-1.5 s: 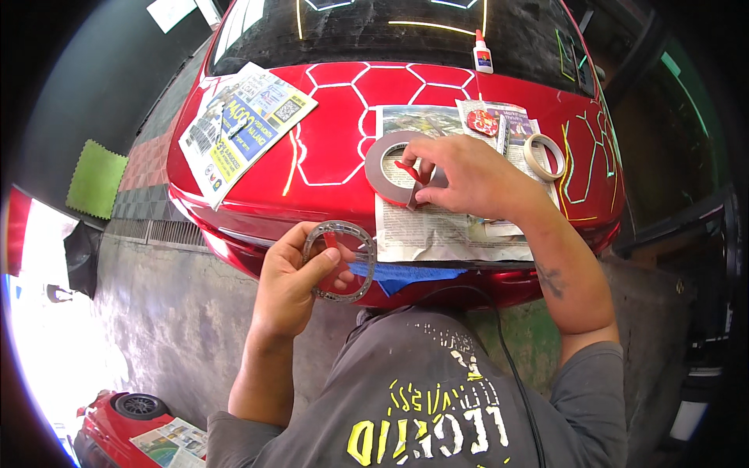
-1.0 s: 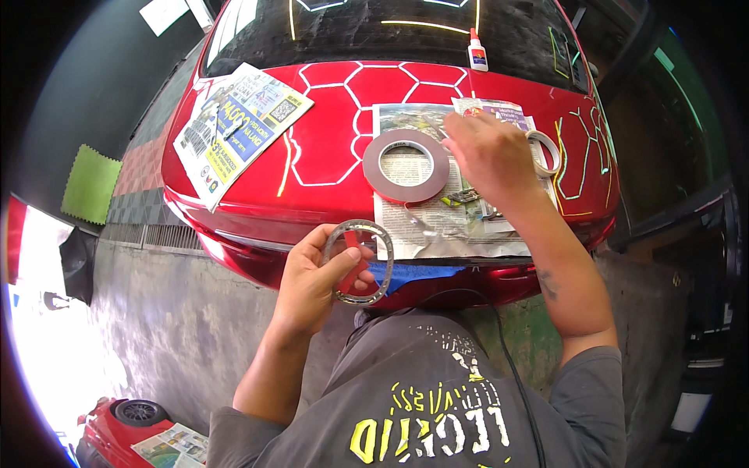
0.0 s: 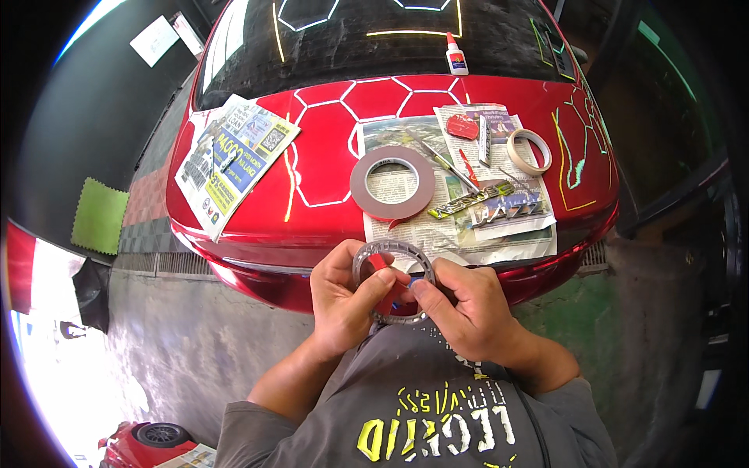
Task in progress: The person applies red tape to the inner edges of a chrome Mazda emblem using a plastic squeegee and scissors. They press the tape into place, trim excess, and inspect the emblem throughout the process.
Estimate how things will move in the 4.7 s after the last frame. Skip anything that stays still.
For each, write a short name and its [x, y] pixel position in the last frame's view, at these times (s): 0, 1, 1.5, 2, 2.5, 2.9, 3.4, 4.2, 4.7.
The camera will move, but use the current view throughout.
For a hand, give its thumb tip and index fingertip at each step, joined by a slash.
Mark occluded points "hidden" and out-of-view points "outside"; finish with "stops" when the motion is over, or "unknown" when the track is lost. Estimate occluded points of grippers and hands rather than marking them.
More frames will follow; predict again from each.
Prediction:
chrome Mazda emblem: [393, 281] [413, 279] [427, 276] [421, 273] [411, 287] [418, 298] [397, 321] [377, 280] [385, 275]
thin metal cutter blade: [452, 167] [452, 167] [452, 167] [452, 167] [452, 167] [452, 167] [452, 167] [460, 148] [443, 295]
left hand: [384, 269]/[383, 261] [403, 279]/[401, 259] [401, 268]/[421, 246] [416, 272]/[416, 249] [407, 290]/[404, 281] [409, 323]/[411, 290] [407, 367]/[413, 263] [410, 324]/[354, 223] [422, 338]/[378, 214]
right hand: [416, 286]/[439, 300] [436, 264]/[433, 288] [454, 250]/[451, 276] [446, 256]/[434, 278] [437, 288]/[455, 293] [438, 284]/[450, 281] [417, 323]/[399, 290] [465, 154]/[460, 131] [454, 310]/[433, 283]

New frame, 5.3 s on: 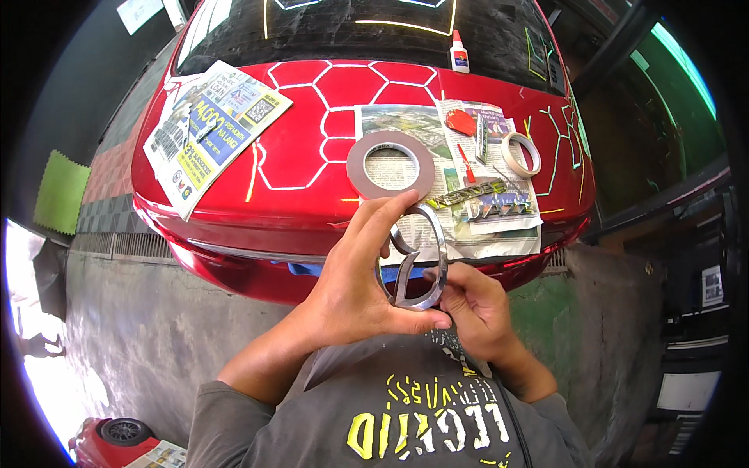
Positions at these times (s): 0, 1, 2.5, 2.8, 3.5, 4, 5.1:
chrome Mazda emblem: [412, 257] [425, 273] [428, 285] [429, 281] [430, 277] [434, 271] [439, 270]
thin metal cutter blade: [431, 277] [432, 280] [421, 288] [420, 285] [418, 287] [425, 285] [424, 275]
left hand: [440, 328]/[414, 191] [447, 349]/[431, 213] [440, 355]/[444, 229] [440, 351]/[444, 223] [441, 346]/[450, 217] [445, 347]/[450, 211] [449, 361]/[450, 214]
right hand: [443, 288]/[429, 275] [442, 284]/[434, 286] [430, 299]/[422, 298] [430, 297]/[420, 296] [429, 295]/[416, 287] [437, 289]/[429, 290] [432, 305]/[433, 287]

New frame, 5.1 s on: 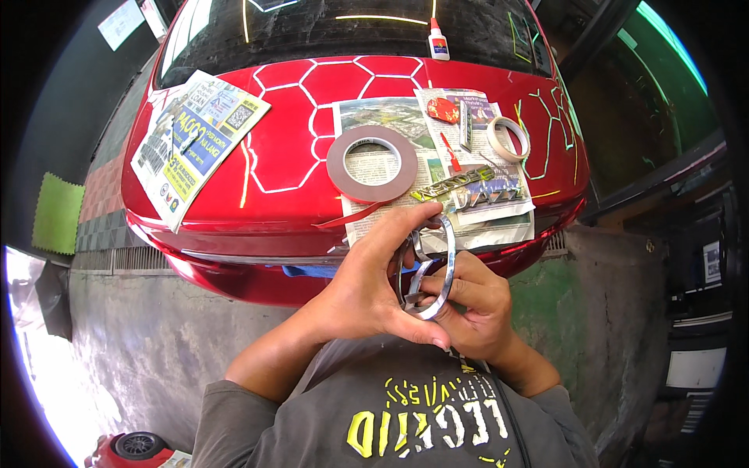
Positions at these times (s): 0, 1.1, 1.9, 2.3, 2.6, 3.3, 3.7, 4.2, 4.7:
chrome Mazda emblem: [425, 266] [430, 265] [422, 269] [420, 271] [416, 268] [418, 277] [402, 271] [392, 270] [403, 264]
thin metal cutter blade: [412, 270] hidden hidden [411, 279] [413, 278] [418, 275] [438, 262] [467, 242] [474, 233]
left hand: [441, 358]/[434, 207] [446, 348]/[436, 208] [437, 353]/[431, 212] [434, 355]/[431, 216] [438, 349]/[425, 216] [438, 357]/[426, 226] [411, 337]/[415, 211] [319, 219]/[438, 264] [392, 261]/[393, 263]
right hand: [422, 301]/[421, 282] [427, 301]/[428, 286] [424, 298]/[424, 277] [420, 288]/[418, 271] [430, 293]/[433, 274] [425, 287]/[426, 271] [434, 269]/[442, 254] [427, 250]/[429, 249] [435, 239]/[436, 244]

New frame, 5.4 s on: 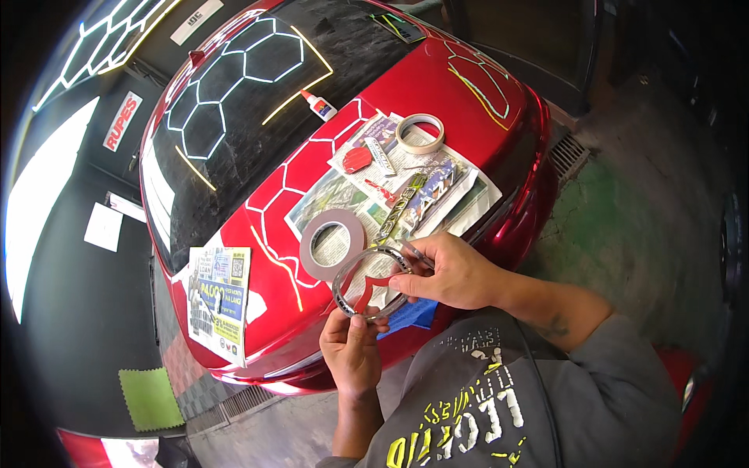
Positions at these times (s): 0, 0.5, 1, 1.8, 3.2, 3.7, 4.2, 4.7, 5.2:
chrome Mazda emblem: [372, 283] [377, 284] [379, 305] [483, 327] [514, 344] [532, 340] [535, 340] [519, 348] [507, 336]
thin metal cutter blade: [417, 254] [428, 267] [425, 312] [539, 300] [591, 300] [591, 282] [594, 282] [566, 304] hidden
left hand: [354, 317]/[359, 305] [361, 310]/[359, 298] [345, 319]/[358, 312] [458, 343]/[465, 318] [500, 374]/[486, 348] [517, 373]/[500, 343] [508, 383]/[499, 345] [516, 357]/[513, 347] [499, 347]/[496, 339]
right hand: [396, 284]/[400, 280] [398, 292]/[397, 286] [389, 336]/[392, 320] [513, 323]/[514, 331] [559, 329]/[556, 305] [563, 316]/[550, 306] [564, 316]/[555, 308] [543, 333]/[542, 327] [544, 316]/[544, 304]

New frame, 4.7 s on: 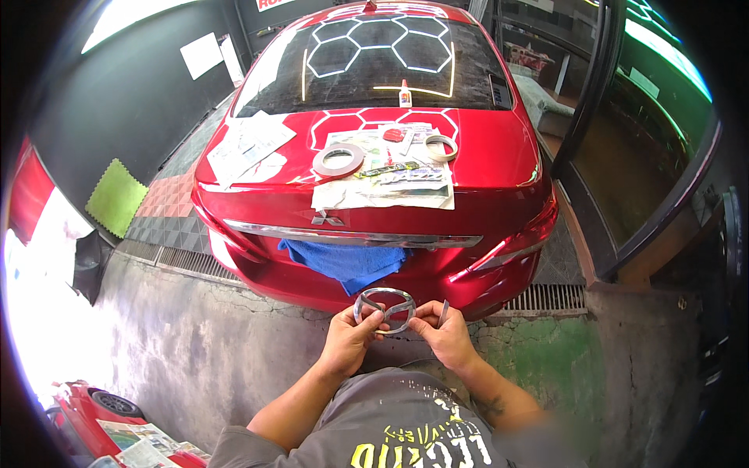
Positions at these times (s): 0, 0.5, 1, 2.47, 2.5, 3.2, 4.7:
chrome Mazda emblem: [385, 310] [378, 267] [359, 229] [407, 242] [407, 242] [400, 240] [392, 252]
thin metal cutter blade: [444, 314] hidden hidden [391, 249] [391, 249] [391, 247] [379, 258]
left hand: [377, 311]/[382, 305] [368, 271]/[371, 266] [322, 232]/[354, 227] [387, 218]/[403, 219] [387, 219]/[402, 219] [379, 217]/[394, 216] [370, 232]/[385, 226]
right hand: [411, 318]/[413, 314] [412, 276]/[416, 266] [391, 211]/[388, 203] [403, 255]/[404, 238] [403, 256]/[404, 239] [403, 254]/[402, 243] [389, 269]/[390, 260]

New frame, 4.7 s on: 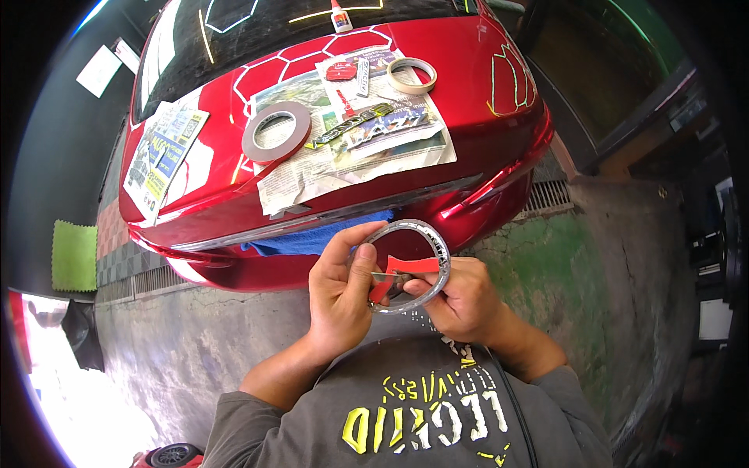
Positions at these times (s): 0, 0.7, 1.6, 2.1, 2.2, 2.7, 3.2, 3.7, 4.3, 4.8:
chrome Mazda emblem: [406, 266] [413, 261] [410, 277] [384, 262] [377, 265] [362, 277] [359, 283] [351, 275] [338, 262] [356, 251]
thin metal cutter blade: [390, 275] [398, 273] [428, 247] [443, 234] [433, 232] [415, 235] [412, 244] hidden hidden hidden
left hand: [367, 246]/[381, 225] [377, 244]/[390, 223] [382, 255]/[407, 249] [391, 280]/[390, 265] [384, 281]/[382, 271] [367, 289]/[346, 266] [368, 301]/[322, 271] [358, 286]/[358, 280] [340, 270]/[337, 259] [358, 259]/[354, 255]
right hand: [408, 288]/[404, 273] [416, 285]/[410, 268] [430, 261]/[426, 249] [405, 254]/[402, 254] [401, 259]/[399, 255] [390, 271]/[389, 263] [385, 274]/[384, 269] [385, 269]/[379, 264] [374, 265]/[377, 260] [385, 265]/[390, 260]

